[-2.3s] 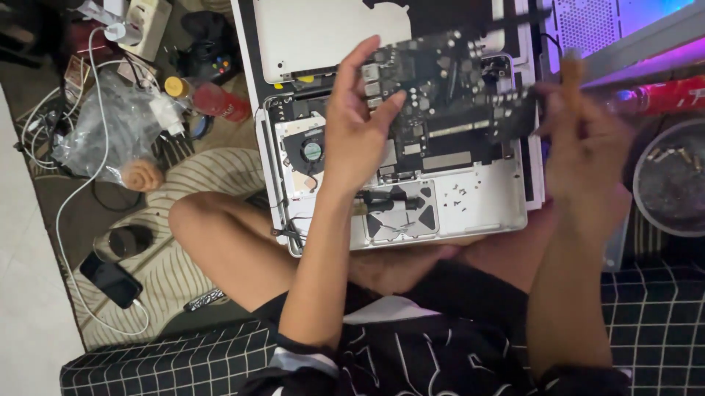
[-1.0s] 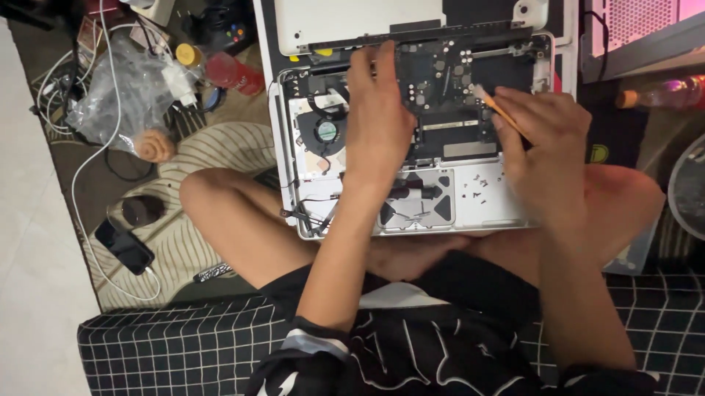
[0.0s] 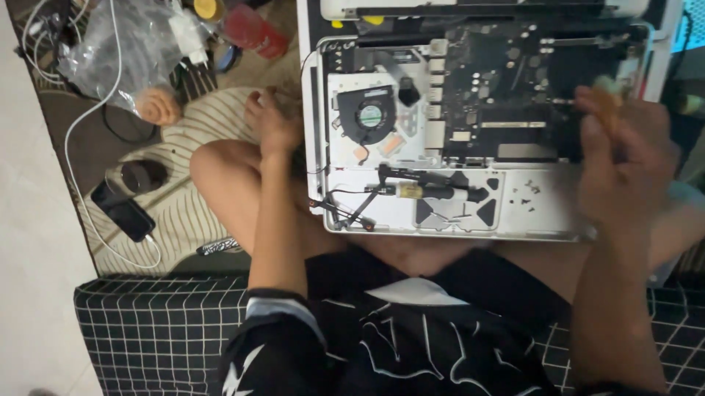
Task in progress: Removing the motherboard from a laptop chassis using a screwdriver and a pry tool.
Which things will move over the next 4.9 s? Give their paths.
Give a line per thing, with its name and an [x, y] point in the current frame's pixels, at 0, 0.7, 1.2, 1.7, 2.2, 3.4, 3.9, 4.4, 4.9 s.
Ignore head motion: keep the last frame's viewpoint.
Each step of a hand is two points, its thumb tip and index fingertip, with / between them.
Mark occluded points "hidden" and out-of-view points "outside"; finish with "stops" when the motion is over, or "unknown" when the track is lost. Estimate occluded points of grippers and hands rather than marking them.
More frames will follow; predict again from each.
small orange-handled brush: [604, 108] [623, 173] [652, 116] [588, 81] [621, 28] [549, 77] [495, 82] [514, 113] [537, 103]
left hand: [296, 107]/[273, 87] [308, 121]/[265, 101] [290, 131]/[266, 109] [311, 130]/[264, 108] [313, 132]/[264, 109] [315, 128]/[267, 108] [308, 135]/[268, 109] [311, 131]/[267, 105] [299, 131]/[265, 102]
right hand: [588, 121]/[584, 100] [610, 163]/[637, 134] [584, 99]/[603, 79] [542, 94]/[545, 83] [613, 55]/[600, 43] [526, 87]/[537, 63] [492, 96]/[489, 79] [502, 129]/[499, 112] [524, 119]/[534, 102]

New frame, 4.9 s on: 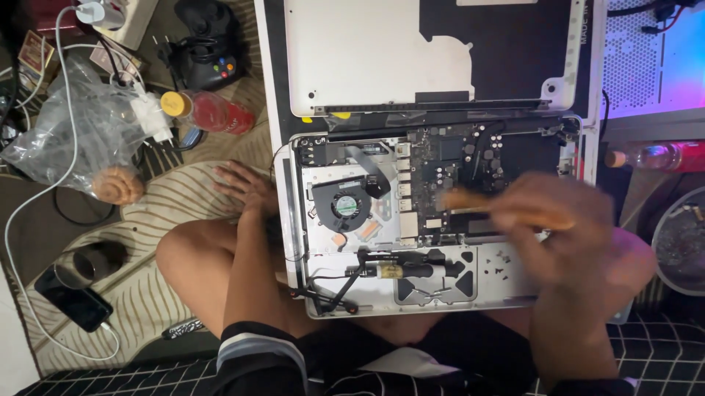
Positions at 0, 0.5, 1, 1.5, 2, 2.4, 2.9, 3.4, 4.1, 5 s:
small orange-handled brush: [501, 209] [561, 184] [595, 205] [630, 208] [629, 210] [629, 213] [680, 254] [648, 243] [609, 208] [610, 219]
left hand: [268, 188]/[230, 164] [272, 187]/[226, 164] [246, 171]/[232, 159] [304, 179]/[294, 166] [525, 173]/[519, 94] [472, 168]/[460, 115] [469, 163]/[453, 115] [468, 160]/[450, 106] [465, 158]/[448, 108] [450, 140]/[422, 110]
right hand: [492, 221]/[499, 210] [551, 193]/[555, 174] [597, 212]/[601, 198] [634, 204]/[635, 202] [636, 208]/[623, 195] [645, 199]/[622, 207] outside/[680, 245] [649, 214]/[632, 238] [609, 200]/[600, 206] [619, 224]/[628, 200]

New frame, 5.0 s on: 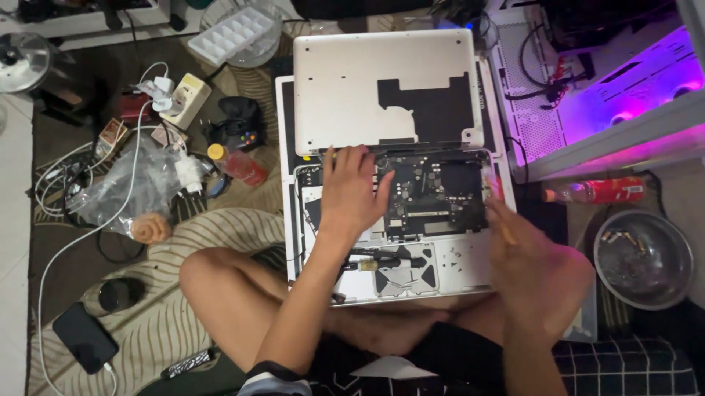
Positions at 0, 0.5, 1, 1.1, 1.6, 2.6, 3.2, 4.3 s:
black laptop motherboard: [427, 196] [427, 196] [430, 191] [436, 187] [429, 182] [432, 179] [431, 187] [437, 188]
small orange-handled brush: [498, 215] [483, 204] [494, 196] [496, 194] [514, 203] [496, 179] [477, 195] [423, 177]
left hand: [389, 173]/[371, 158] [385, 169]/[370, 165] [397, 158]/[385, 157] [411, 156]/[393, 154] [383, 147]/[376, 144] [400, 207]/[401, 206] [377, 217]/[388, 185] [414, 219]/[382, 145]
right hand: [502, 215]/[505, 201] [470, 215]/[470, 198] [482, 203]/[484, 187] [485, 201]/[485, 186] [504, 198]/[503, 183] [478, 214]/[488, 184] [475, 225]/[471, 210] [413, 177]/[411, 178]

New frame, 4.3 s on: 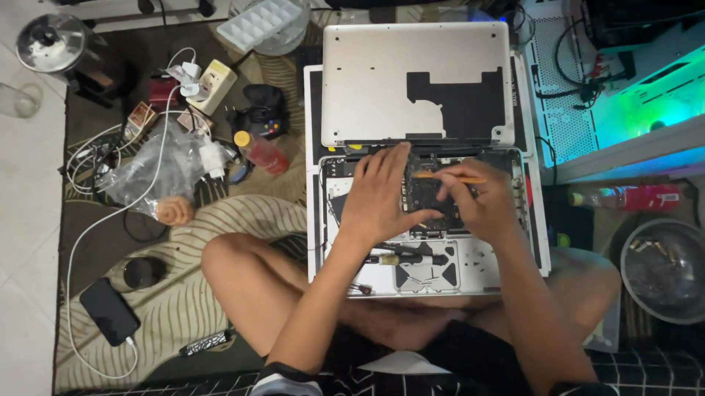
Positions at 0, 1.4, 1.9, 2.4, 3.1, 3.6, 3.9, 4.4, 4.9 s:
small orange-handled brush: [449, 177] [456, 214] [490, 221] [536, 234] [568, 211] [559, 168] [550, 162] [528, 159] [509, 175]
left hand: [438, 219]/[408, 144] [434, 238]/[410, 153] [437, 243]/[413, 154] [443, 238]/[409, 151] stops
right hand: [440, 176]/[437, 178] [451, 215]/[448, 221] [487, 227]/[476, 229] [546, 232]/[526, 243] [578, 200]/[562, 213] [564, 157]/[547, 169] [546, 152]/[533, 163] [524, 155]/[515, 160] [505, 172]/[497, 179]

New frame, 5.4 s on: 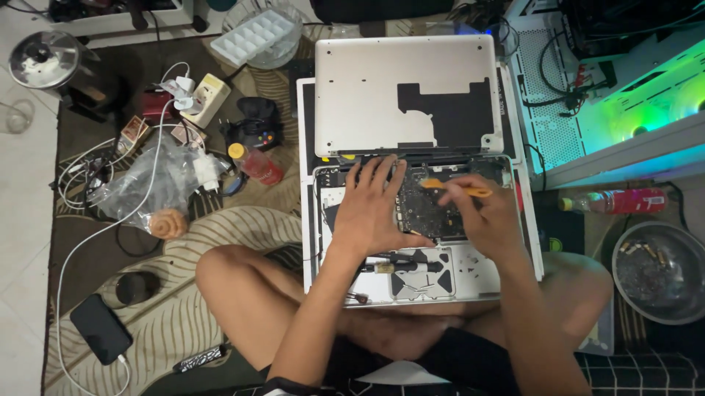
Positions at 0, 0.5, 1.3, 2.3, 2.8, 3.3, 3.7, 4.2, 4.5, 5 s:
small orange-handled brush: [456, 188] [437, 193] [483, 235] [525, 233] [495, 193] [457, 193] [452, 186] [459, 192] [482, 217] [512, 206]
right hand: [450, 185]/[445, 190] [434, 190]/[428, 196] [481, 233]/[472, 242] [531, 230]/[512, 249] [493, 188]/[482, 197] [450, 193]/[446, 195] [446, 194]/[441, 186] [453, 195]/[446, 193] [479, 210]/[472, 226] [513, 198]/[498, 208]

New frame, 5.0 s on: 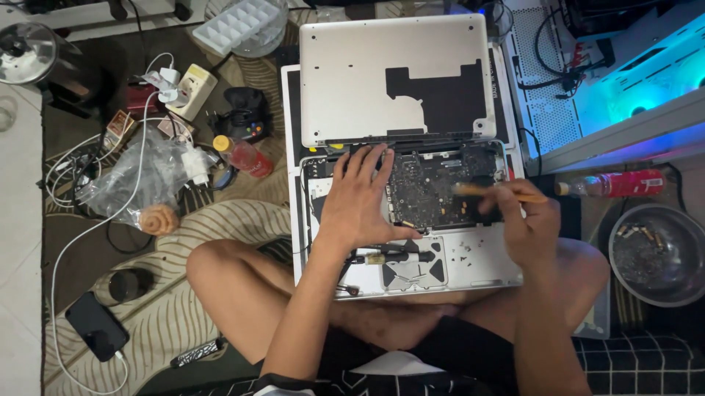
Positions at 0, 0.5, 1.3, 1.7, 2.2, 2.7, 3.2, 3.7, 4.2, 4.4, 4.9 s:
small orange-handled brush: [500, 195] [527, 178] [492, 172] [455, 177] [427, 171] [437, 176] [445, 178] [459, 202] [502, 218] [513, 213] [554, 219]
right hand: [501, 187]/[486, 197] [528, 173]/[514, 181] [490, 165]/[479, 173] [452, 173]/[445, 182] [422, 170]/[416, 171] [435, 175]/[426, 177] [451, 171]/[434, 180] [462, 198]/[450, 210] [507, 202]/[495, 228] [519, 202]/[507, 221] [568, 202]/[546, 222]

